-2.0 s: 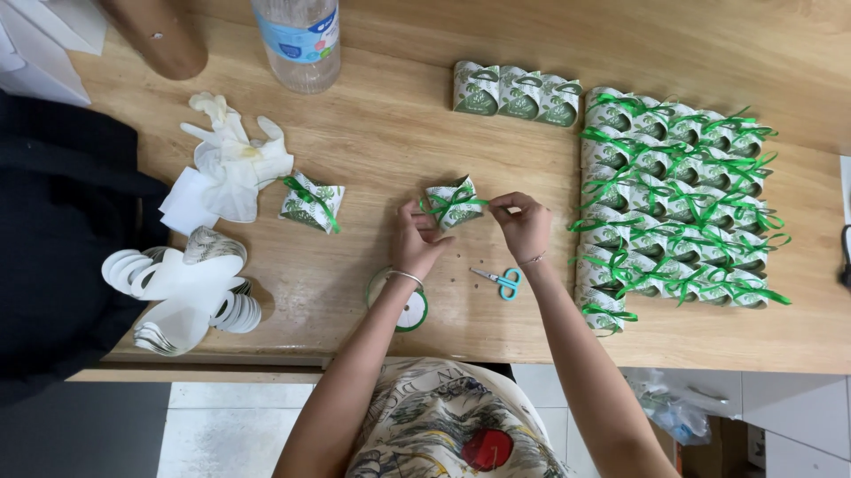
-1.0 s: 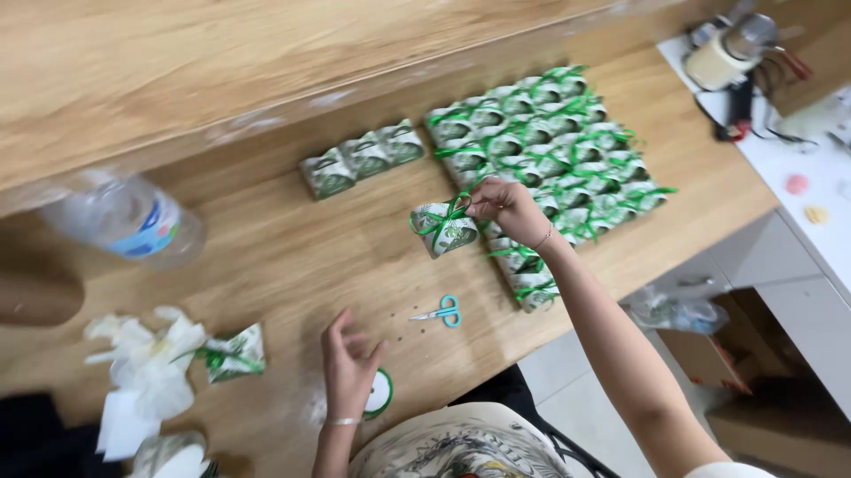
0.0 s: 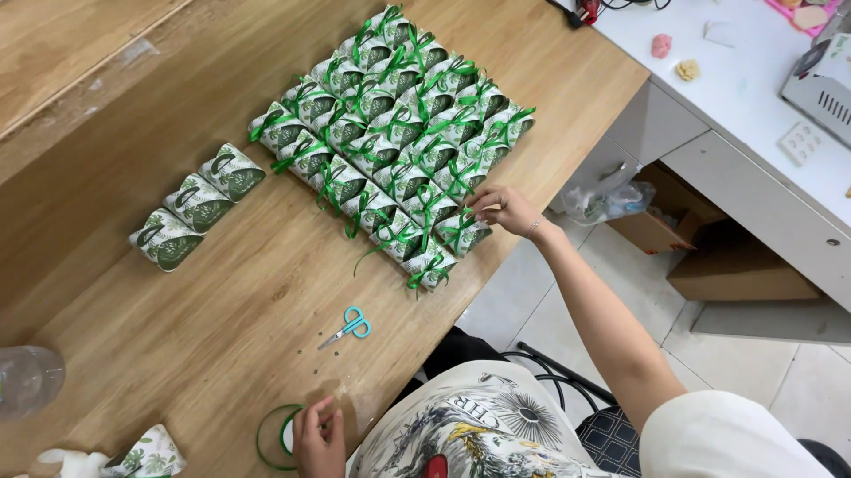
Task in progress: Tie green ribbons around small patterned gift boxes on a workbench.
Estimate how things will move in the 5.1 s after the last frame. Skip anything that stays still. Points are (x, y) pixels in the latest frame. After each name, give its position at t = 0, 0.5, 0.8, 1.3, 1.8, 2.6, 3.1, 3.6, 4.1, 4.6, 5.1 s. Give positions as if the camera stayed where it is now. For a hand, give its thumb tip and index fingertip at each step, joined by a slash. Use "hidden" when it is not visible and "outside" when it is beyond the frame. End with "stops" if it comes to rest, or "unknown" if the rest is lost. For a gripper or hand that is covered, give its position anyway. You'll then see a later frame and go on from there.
patterned gift box with green bow: (463, 230) (459, 232) (461, 248) stops
spool of green ribbon: (298, 434) (293, 434) (303, 432) (324, 425) (326, 433) (313, 409) (316, 390) (310, 394) (340, 372) (341, 374) (335, 336)
left hand: (339, 412)/(330, 399) (344, 416)/(335, 401) (337, 422)/(323, 406) (340, 437)/(287, 409) (347, 450)/(300, 418) (332, 435)/(289, 415) (306, 463)/(280, 446) (247, 454)/(262, 439) (169, 459)/(185, 439) outside outside
right hand: (475, 218)/(470, 215) (471, 227)/(465, 220) (496, 229)/(487, 205) (524, 304)/(516, 299) (394, 332)/(383, 331) (346, 403)/(322, 391) (366, 390)/(338, 380) (350, 407)/(309, 403) (375, 380)/(343, 369) (358, 396)/(335, 347) (340, 360)/(333, 286)

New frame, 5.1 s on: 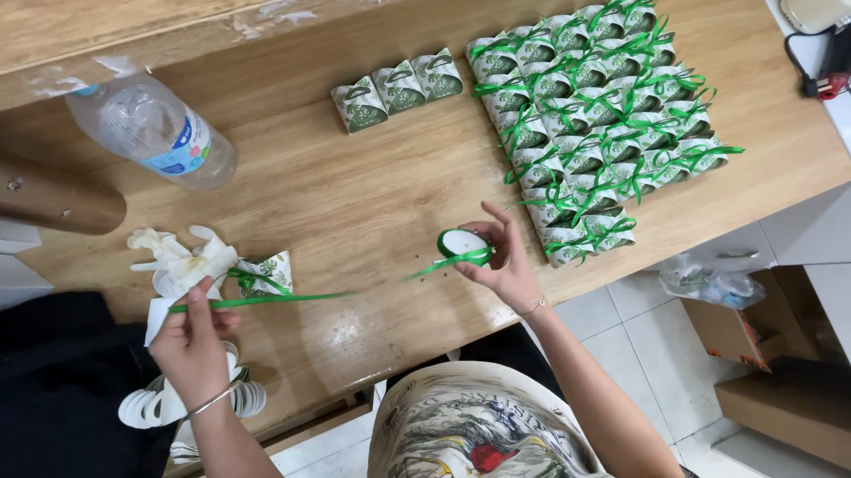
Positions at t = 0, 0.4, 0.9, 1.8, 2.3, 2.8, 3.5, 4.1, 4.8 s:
spool of green ribbon: (465, 247) (484, 211) (468, 237) (476, 222) (444, 225) (464, 208) stops
patterned gift box: (359, 105) (359, 105) (359, 105) (359, 105) (359, 105) (359, 105) (359, 105) (340, 90) (414, 180)
left hand: (198, 291)/(210, 281) (129, 343)/(141, 333) (446, 277)/(403, 198) (232, 300)/(243, 293) (275, 320)/(270, 298) (460, 275)/(433, 225) (417, 189)/(413, 207) (330, 91)/(316, 79) (400, 178)/(394, 179)
right hand: (457, 270)/(481, 206) (466, 235)/(499, 184) (458, 270)/(497, 206) (477, 250)/(483, 182) (439, 249)/(448, 197) (451, 287)/(422, 228) (455, 218)/(456, 168) (486, 168)/(470, 176) (434, 200)/(432, 202)

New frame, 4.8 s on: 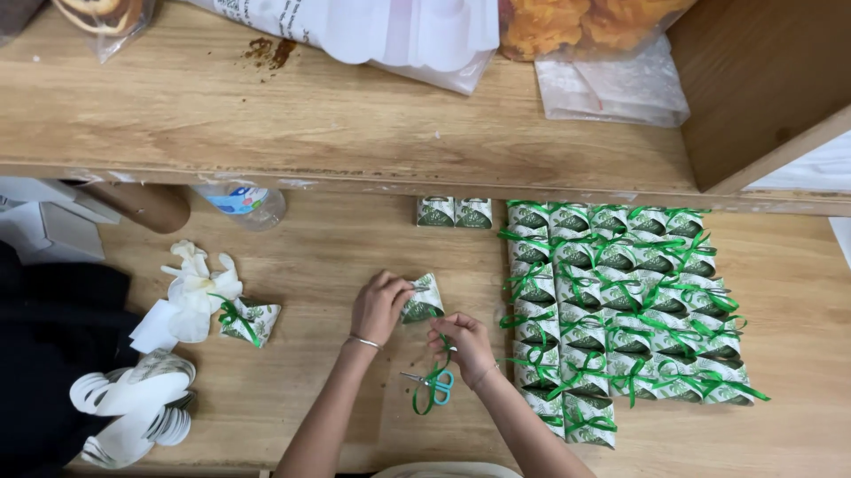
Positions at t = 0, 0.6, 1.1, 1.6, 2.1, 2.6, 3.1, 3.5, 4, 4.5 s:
patterned gift box: (420, 299) (416, 326) stops
left hand: (413, 292)/(408, 290) (415, 314)/(418, 309) (420, 320)/(429, 314) (418, 321)/(424, 316) (406, 289)/(404, 289) (401, 233)/(399, 231) (431, 301)/(424, 295) (431, 309)/(422, 299) (409, 261)/(413, 266) (456, 341)/(454, 347)
right hand: (438, 322)/(436, 322) (419, 330)/(419, 335) (425, 322)/(429, 328) (421, 326)/(426, 332) (424, 332)/(427, 339) (429, 338)/(418, 341) (429, 339)/(419, 342) (429, 340)/(420, 343) (433, 340)/(422, 342) (434, 344)/(430, 339)

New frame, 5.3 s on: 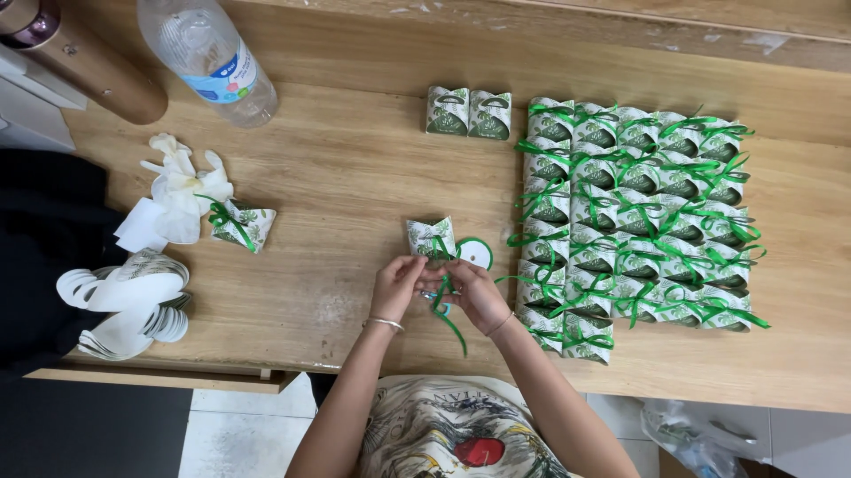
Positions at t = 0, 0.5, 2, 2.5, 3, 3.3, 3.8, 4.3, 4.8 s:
left hand: (421, 260)/(426, 262) (435, 252)/(441, 259) (428, 278)/(432, 270) (433, 268)/(431, 254) (426, 261)/(428, 260) (427, 261)/(430, 260) (425, 263)/(427, 262) (420, 264)/(431, 264) (428, 260)/(432, 261)
right hand: (452, 264)/(443, 267) (453, 260)/(440, 268) (443, 275)/(440, 276) (443, 284)/(438, 273) (448, 284)/(446, 281) (444, 274)/(442, 272) (444, 255)/(440, 256) (439, 265)/(429, 267) (446, 271)/(445, 267)

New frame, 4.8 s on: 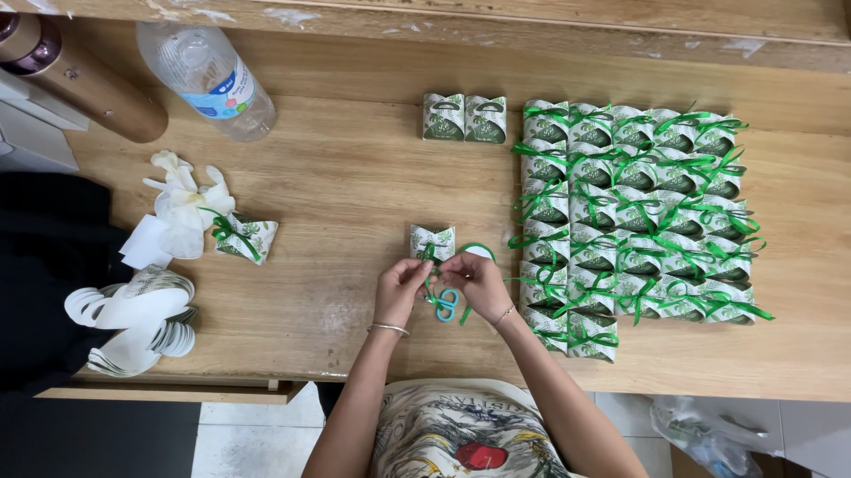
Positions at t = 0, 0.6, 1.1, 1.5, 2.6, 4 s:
left hand: (427, 265)/(431, 265) (428, 264)/(426, 261) (430, 270)/(423, 262) (426, 270)/(428, 268) (400, 276)/(397, 274) (407, 271)/(405, 272)
right hand: (445, 274)/(444, 271) (440, 273)/(439, 263) (432, 258)/(436, 253) (439, 260)/(454, 242) (507, 221)/(501, 220) (517, 198)/(508, 201)

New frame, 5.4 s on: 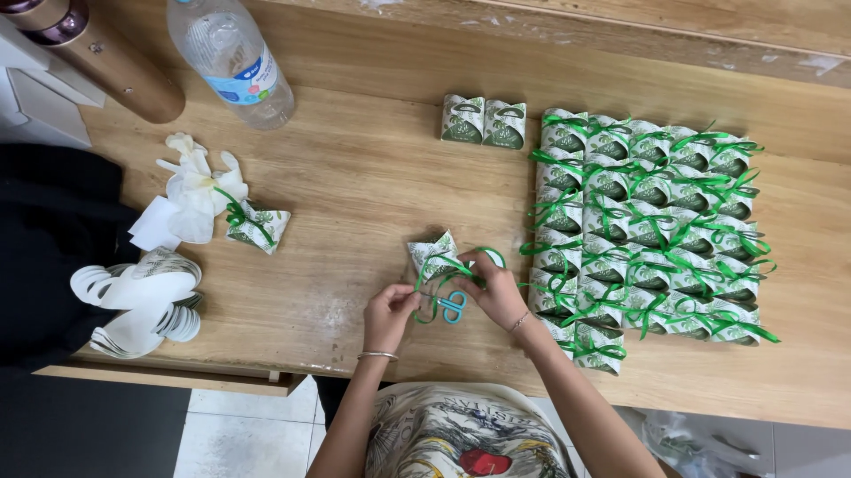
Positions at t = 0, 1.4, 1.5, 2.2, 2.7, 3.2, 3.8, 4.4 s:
left hand: (418, 296)/(415, 290) (400, 281)/(409, 285) (399, 284)/(407, 286) (412, 275)/(411, 266) (414, 270)/(404, 262) (421, 271)/(420, 258) (420, 267)/(413, 267) (423, 280)/(422, 271)
right hand: (457, 280)/(464, 260) (459, 249)/(451, 243) (459, 250)/(453, 243) (438, 260)/(432, 254) (422, 259)/(419, 254) (427, 266)/(421, 262) (417, 264)/(421, 258) (419, 255)/(429, 258)

